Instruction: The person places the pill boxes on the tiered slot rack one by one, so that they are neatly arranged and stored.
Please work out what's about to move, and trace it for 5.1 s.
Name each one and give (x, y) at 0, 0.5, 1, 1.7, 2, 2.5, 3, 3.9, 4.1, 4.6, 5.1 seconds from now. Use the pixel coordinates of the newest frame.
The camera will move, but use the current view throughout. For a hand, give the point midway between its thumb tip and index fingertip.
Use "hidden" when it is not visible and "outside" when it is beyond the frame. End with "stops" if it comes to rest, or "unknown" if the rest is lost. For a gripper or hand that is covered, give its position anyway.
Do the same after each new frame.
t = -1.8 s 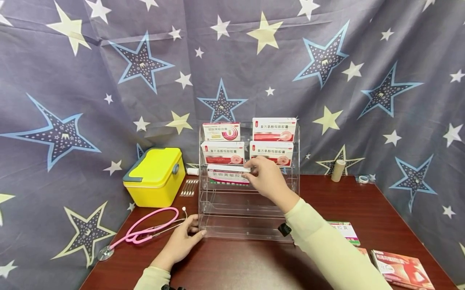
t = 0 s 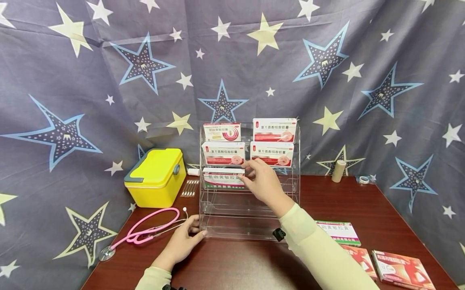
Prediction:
white, green and magenta pill box: (338, 234) (338, 234) (338, 234) (338, 234) (335, 231) (335, 232) (337, 229) (343, 170) (334, 159) (282, 156) (273, 171)
right hand: (237, 173) (288, 177) (331, 206) (337, 219) (337, 223) (338, 226) (340, 223) (357, 176) (348, 167) (297, 158) (286, 169)

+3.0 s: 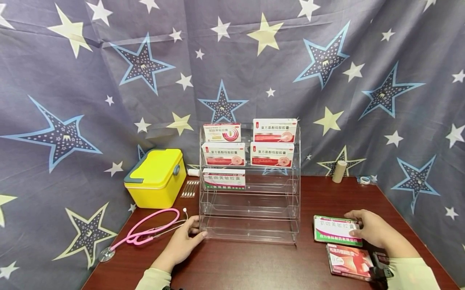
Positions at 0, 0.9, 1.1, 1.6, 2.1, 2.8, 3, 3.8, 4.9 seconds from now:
white, green and magenta pill box: (338, 230) (344, 171) (335, 160) (282, 157) (273, 172) (273, 179) stops
right hand: (341, 224) (358, 177) (349, 168) (298, 159) (286, 169) (283, 173) (283, 174) (283, 173) (370, 221)

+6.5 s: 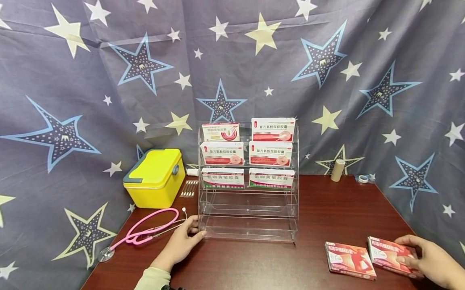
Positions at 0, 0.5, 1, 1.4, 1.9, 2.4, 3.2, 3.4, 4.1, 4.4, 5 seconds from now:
red pill box: (394, 256) (393, 245) (389, 236) (386, 236) (373, 208) (289, 191) (226, 199) (223, 200) (220, 202) stops
right hand: (389, 250) (392, 237) (395, 231) (393, 232) (386, 210) (301, 189) (232, 195) (230, 196) (226, 198) stops

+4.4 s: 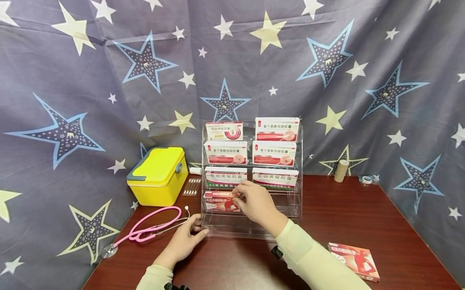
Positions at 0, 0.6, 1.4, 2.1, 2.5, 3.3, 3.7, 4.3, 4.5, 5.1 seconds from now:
red pill box: (354, 261) (354, 261) (354, 261) (354, 261) (355, 263) (356, 263) (355, 262) (357, 258) (357, 258) (354, 228)
right hand: (228, 197) (229, 197) (291, 208) (349, 241) (356, 250) (358, 256) (358, 254) (360, 249) (359, 247) (361, 224)

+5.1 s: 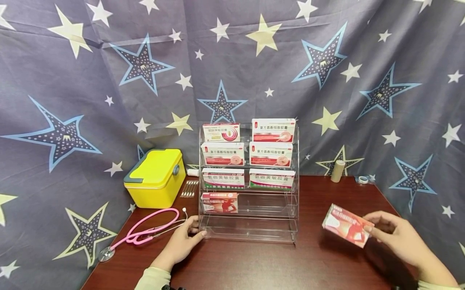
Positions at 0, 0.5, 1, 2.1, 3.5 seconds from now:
red pill box: (348, 226) (322, 187) (284, 181) (270, 202) (270, 204)
right hand: (357, 223) (335, 188) (297, 183) (278, 197) (279, 200)

